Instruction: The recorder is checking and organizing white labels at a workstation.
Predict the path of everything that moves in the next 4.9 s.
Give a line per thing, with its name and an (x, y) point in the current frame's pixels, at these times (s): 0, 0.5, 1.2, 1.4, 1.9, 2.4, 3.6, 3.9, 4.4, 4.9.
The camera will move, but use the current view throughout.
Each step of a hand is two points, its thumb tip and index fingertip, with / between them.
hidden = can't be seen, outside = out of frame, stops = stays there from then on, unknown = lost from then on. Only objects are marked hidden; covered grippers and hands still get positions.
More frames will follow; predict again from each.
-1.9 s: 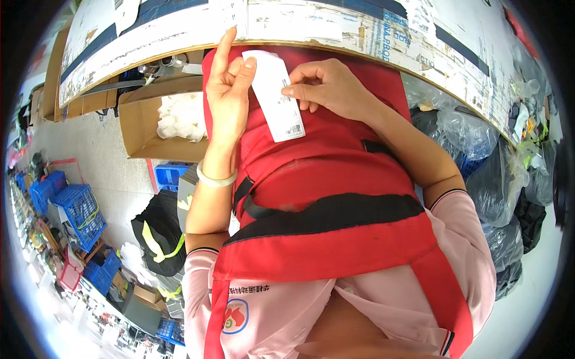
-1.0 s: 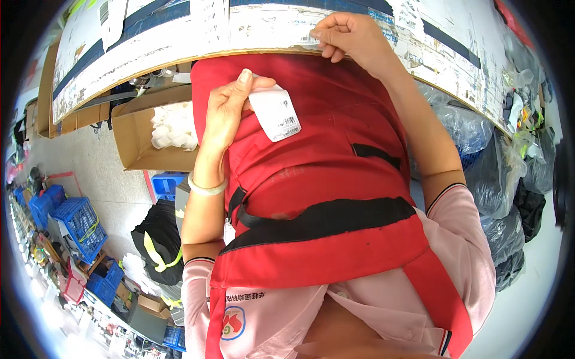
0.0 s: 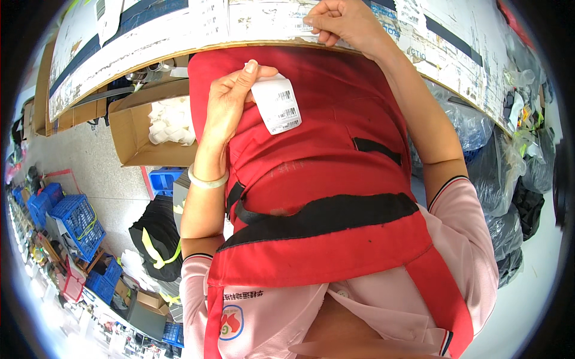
white barcode label backing sheet: (275, 102) (276, 102) (273, 97) (271, 96) (274, 96) (274, 95) (268, 103) (268, 103) (269, 96) (267, 71)
small white barcode label: (291, 26) (291, 27) (293, 39) (284, 63) (303, 53) hidden hidden hidden hidden hidden
small white barcode label: hidden hidden hidden hidden hidden hidden (300, 29) (288, 28) (291, 27) (307, 26)
left hand: (252, 63)/(273, 73) (253, 63)/(276, 73) (262, 65)/(271, 64) (266, 69)/(270, 63) (268, 69)/(274, 67) (267, 84)/(269, 66) (249, 73)/(273, 85) (252, 74)/(274, 85) (264, 75)/(272, 66) (262, 48)/(264, 37)
right hand: (310, 19)/(314, 25) (310, 19)/(313, 25) (308, 32)/(307, 31) (301, 54)/(298, 52) (320, 50)/(315, 48) (329, 58)/(325, 56) (303, 36)/outside (294, 36)/outside (295, 36)/outside (325, 38)/outside

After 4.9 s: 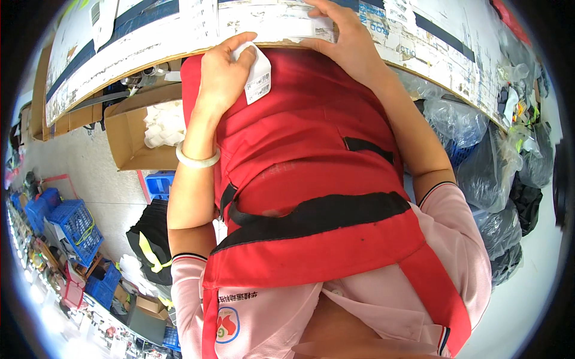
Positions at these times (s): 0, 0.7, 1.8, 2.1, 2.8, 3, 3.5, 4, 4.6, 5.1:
white barcode label backing sheet: (257, 74) (262, 73) (265, 71) (267, 72) (267, 72) (266, 72) (260, 81) (260, 84) (262, 86) (259, 89)
small white barcode label: (295, 28) (292, 28) (290, 27) (291, 28) (288, 29) (292, 24) (283, 24) stops
left hand: (251, 51)/(254, 40) (258, 50)/(261, 39) (262, 48)/(262, 36) (262, 48)/(264, 36) (263, 49)/(264, 36) (260, 49)/(262, 35) (256, 60)/(258, 46) (257, 64)/(258, 49) (258, 66)/(261, 52) (255, 69)/(262, 63)
right hand: (312, 38)/outside (314, 43)/(320, 3) (310, 37)/(307, 1) (308, 40)/(308, 3) (286, 39)/(283, 6) (294, 26)/outside (304, 17)/(305, 24) (304, 18)/(305, 25) (301, 19)/(303, 25) (305, 20)/(308, 30)

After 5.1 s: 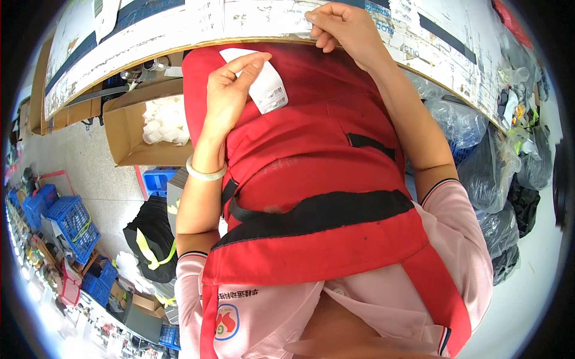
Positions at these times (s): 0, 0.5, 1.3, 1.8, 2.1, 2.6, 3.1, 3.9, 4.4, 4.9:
white barcode label backing sheet: (263, 83) (260, 87) (271, 94) (256, 75) (262, 77) (256, 77) (261, 81) (263, 84) (264, 85) (257, 88)
small white barcode label: (287, 22) (282, 53) hidden hidden hidden hidden hidden hidden hidden hidden
small white barcode label: hidden hidden hidden (263, 81) (265, 84) (290, 22) (289, 24) (287, 22) (285, 21) (366, 2)
left hand: (260, 62)/(267, 56) (258, 64)/(262, 59) (270, 87)/(274, 71) (269, 89)/(272, 77) (265, 87)/(273, 85) (248, 64)/(268, 73) (254, 69)/(271, 76) (257, 71)/(274, 79) (257, 73)/(274, 80) (262, 90)/(260, 68)
right hand: (312, 16)/(314, 26) (318, 24)/(313, 23) (351, 33)/(347, 27) (284, 79)/(284, 83) (288, 71)/(287, 72) (309, 15)/(308, 19) (305, 14)/(308, 20) (306, 13)/(309, 20) (304, 16)/(308, 21) (381, 5)/(379, 5)

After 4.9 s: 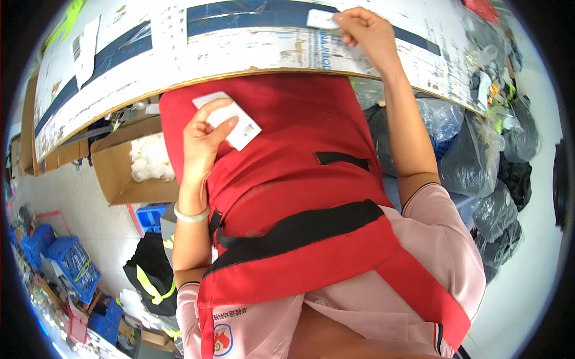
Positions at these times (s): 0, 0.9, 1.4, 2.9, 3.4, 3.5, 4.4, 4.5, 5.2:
white barcode label backing sheet: (230, 120) (213, 106) (224, 119) (229, 120) (219, 126) (203, 129) hidden hidden hidden
white barcode label backing sheet: hidden (173, 46) (173, 46) (173, 46) (173, 46) (173, 46) (173, 46) (174, 37) (194, 61)
small white barcode label: (247, 136) (227, 114) (254, 56) (252, 53) (361, 24) (360, 26) hidden hidden hidden
left hand: (235, 121)/(230, 101) (236, 120)/(238, 112) (211, 108)/(235, 112) (223, 111)/(238, 114) (217, 122)/(218, 108) (197, 128)/(193, 107) (171, 48)/(154, 43) (181, 48)/(160, 41) (187, 82)/(169, 60)
right hand: (338, 20)/(337, 20) (245, 107)/(246, 107) (272, 48)/(271, 52) (266, 46)/(272, 50) (367, 20)/(371, 25) (364, 25)/(373, 30) (295, 26)/(293, 21) (295, 30)/(293, 26) (226, 87)/(223, 88)

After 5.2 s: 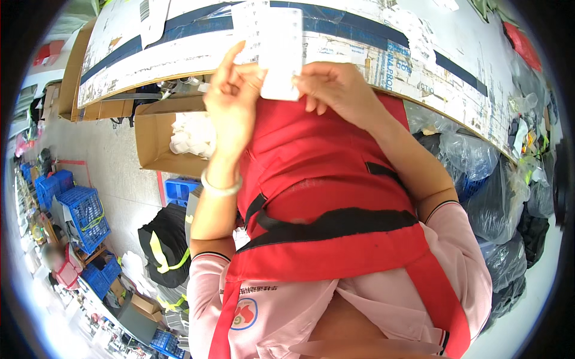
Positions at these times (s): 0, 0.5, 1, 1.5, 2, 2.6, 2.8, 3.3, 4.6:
white barcode label backing sheet: (281, 54) (282, 120) (285, 123) (294, 119) (307, 116) (306, 114) (306, 115) (307, 116) (311, 115)
small white barcode label: hidden (284, 93) (286, 98) (294, 98) (326, 60) (322, 60) (320, 59) (320, 60) hidden
left hand: (264, 71)/(249, 46) (284, 105)/(288, 98) (288, 101)/(293, 97) (300, 101)/(301, 97) (295, 101)/(301, 98) (292, 100)/(298, 96) (293, 101)/(299, 96) stops
right hand: (300, 85)/(294, 85) (303, 88)/(300, 90) (306, 98)/(298, 100) (315, 98)/(309, 99) (346, 56)/(344, 59) (336, 54)/(339, 60) (335, 54)/(338, 59) (337, 55)/(340, 61) (381, 55)/(381, 52)

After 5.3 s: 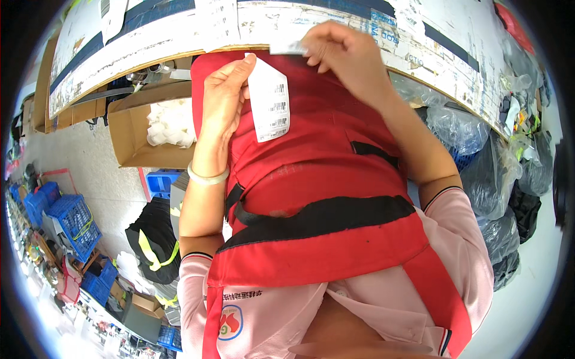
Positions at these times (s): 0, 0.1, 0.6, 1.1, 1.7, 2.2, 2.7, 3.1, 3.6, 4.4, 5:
white barcode label backing sheet: (270, 100) (270, 100) (272, 99) (273, 100) (269, 100) (272, 97) (274, 96) (288, 101) (270, 96) stops
small white barcode label: (288, 47) (296, 35) (295, 33) (293, 33) (390, 10) hidden hidden hidden hidden hidden hidden
small white barcode label: hidden hidden hidden hidden hidden (274, 90) (270, 74) (276, 74) (295, 29) (294, 33) (327, 32)
left hand: (250, 59)/(261, 66) (253, 60)/(264, 67) (257, 62)/(267, 67) (258, 62)/(268, 70) (251, 59)/(265, 62) (246, 59)/(260, 60) (268, 81)/(270, 61) (279, 86)/(282, 83) (256, 61)/(271, 68) (261, 65)/(273, 67) (263, 76)/(270, 68)
right hand: (307, 47)/(305, 47) (316, 31)/(316, 34) (313, 26)/(315, 31) (313, 26)/(318, 35) (406, 14)/(404, 21) (363, 36)/(363, 36) (289, 79)/(288, 82) (297, 66)/(295, 63) (316, 23)/(318, 31) (313, 26)/(314, 32) (347, 28)/(341, 31)

